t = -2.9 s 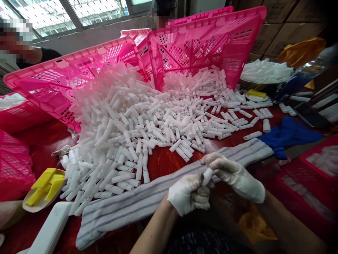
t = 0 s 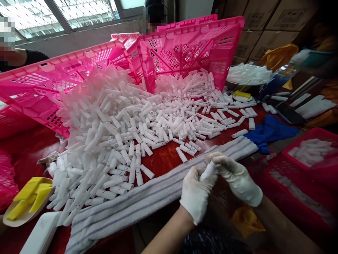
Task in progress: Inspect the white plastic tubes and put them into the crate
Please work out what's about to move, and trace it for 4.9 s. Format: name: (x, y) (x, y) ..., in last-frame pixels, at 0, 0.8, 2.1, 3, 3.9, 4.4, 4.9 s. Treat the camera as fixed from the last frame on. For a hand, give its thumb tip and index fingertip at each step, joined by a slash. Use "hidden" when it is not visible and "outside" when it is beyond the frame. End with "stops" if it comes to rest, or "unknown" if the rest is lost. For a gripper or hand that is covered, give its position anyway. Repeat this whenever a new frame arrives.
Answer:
white plastic tube: (147, 171) (147, 171) hidden (184, 158) hidden hidden hidden
left hand: (213, 169)/(206, 175) (205, 173)/(203, 173) (162, 173)/(172, 164) (183, 163)/(185, 166) (182, 158)/(186, 157) (175, 153)/(172, 153) (179, 156)/(185, 168)

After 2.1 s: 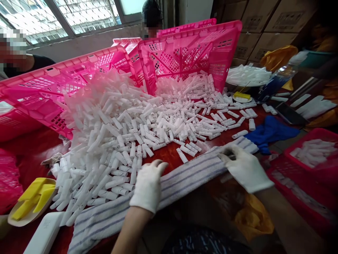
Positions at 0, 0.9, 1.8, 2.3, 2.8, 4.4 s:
white plastic tube: hidden hidden hidden (177, 149) (177, 149) (178, 157)
left hand: (163, 174)/(173, 165) (183, 164)/(185, 167) (183, 159)/(187, 158) (176, 154)/(173, 154) (180, 157)/(185, 168) (182, 158)/(181, 154)

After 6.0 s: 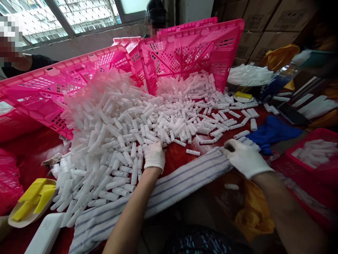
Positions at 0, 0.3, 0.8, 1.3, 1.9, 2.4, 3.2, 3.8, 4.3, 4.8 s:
white plastic tube: hidden (170, 152) (188, 163) (188, 162) (201, 166) hidden hidden hidden hidden hidden
white plastic tube: hidden hidden hidden hidden hidden hidden (183, 157) (188, 158) (191, 161) (188, 161)
left hand: (164, 149)/(163, 144) (172, 152)/(171, 149) (190, 167)/(189, 165) (191, 165)/(188, 161) (202, 169)/(201, 175) (164, 144)/(169, 139) (179, 161)/(179, 155) (184, 165)/(181, 159) (188, 168)/(187, 158) (188, 167)/(186, 159)
right hand: (220, 150)/(222, 149) (197, 142)/(197, 137) (193, 153)/(194, 152) (197, 144)/(194, 147) (206, 161)/(202, 161) unknown

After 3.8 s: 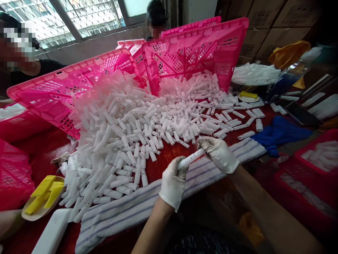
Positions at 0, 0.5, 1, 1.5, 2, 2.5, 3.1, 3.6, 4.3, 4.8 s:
white plastic tube: hidden hidden hidden hidden (162, 157) (176, 159) (182, 161) (184, 166) (195, 172) hidden
left hand: (186, 165)/(184, 159) (190, 168)/(189, 158) (191, 167)/(189, 159) (151, 157)/(158, 152) (165, 156)/(160, 149) (173, 154)/(172, 156) (182, 160)/(182, 161) (185, 162)/(186, 166) (185, 165)/(194, 175) (156, 168)/(153, 160)
right hand: (198, 140)/(199, 148) (199, 146)/(192, 150) (194, 151)/(195, 157) (243, 148)/(241, 150) (214, 140)/(214, 135) unknown

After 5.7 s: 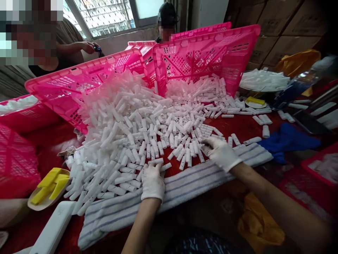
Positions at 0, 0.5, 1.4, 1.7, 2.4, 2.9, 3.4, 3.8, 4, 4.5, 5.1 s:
white plastic tube: (165, 167) (172, 163) (190, 169) (187, 165) hidden hidden hidden hidden hidden hidden hidden
white plastic tube: (156, 162) (156, 162) (156, 162) (156, 162) (167, 172) (172, 165) (184, 164) (192, 168) (203, 174) hidden hidden
white plastic tube: hidden (142, 173) (142, 173) (142, 173) (142, 173) (142, 173) (142, 173) (142, 173) (142, 173) (155, 166) (189, 160)
left hand: (162, 170)/(163, 163) (172, 165)/(170, 160) (191, 173)/(190, 165) (188, 169)/(184, 163) (168, 173)/(167, 164) (175, 163)/(170, 160) (187, 167)/(182, 161) (188, 169)/(192, 173) (202, 174)/(206, 177) (155, 167)/(153, 163) (188, 168)/(185, 161)
right hand: (202, 145)/(199, 141) (192, 143)/(191, 137) (188, 156)/(187, 157) (196, 152)/(196, 153) unknown

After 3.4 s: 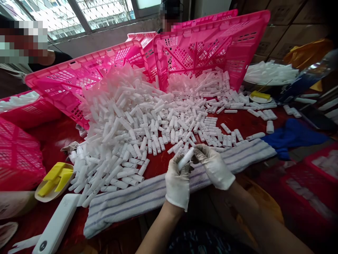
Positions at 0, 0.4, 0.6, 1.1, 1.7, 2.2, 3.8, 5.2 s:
white plastic tube: (185, 159) (193, 162) (205, 168) hidden hidden hidden hidden hidden
white plastic tube: (144, 167) (144, 167) (144, 167) (156, 161) (191, 155) (187, 160) hidden hidden
white plastic tube: hidden hidden hidden hidden hidden hidden (141, 161) (187, 158)
left hand: (189, 162)/(183, 156) (190, 163)/(193, 168) (204, 169)/(207, 172) (157, 162)/(154, 158) (189, 163)/(187, 157) (189, 164)/(191, 169) (137, 166)/(141, 158) (188, 163)/(184, 156)
right hand: (194, 148)/(195, 149) (200, 159)/(199, 156) (213, 165)/(211, 165) unknown

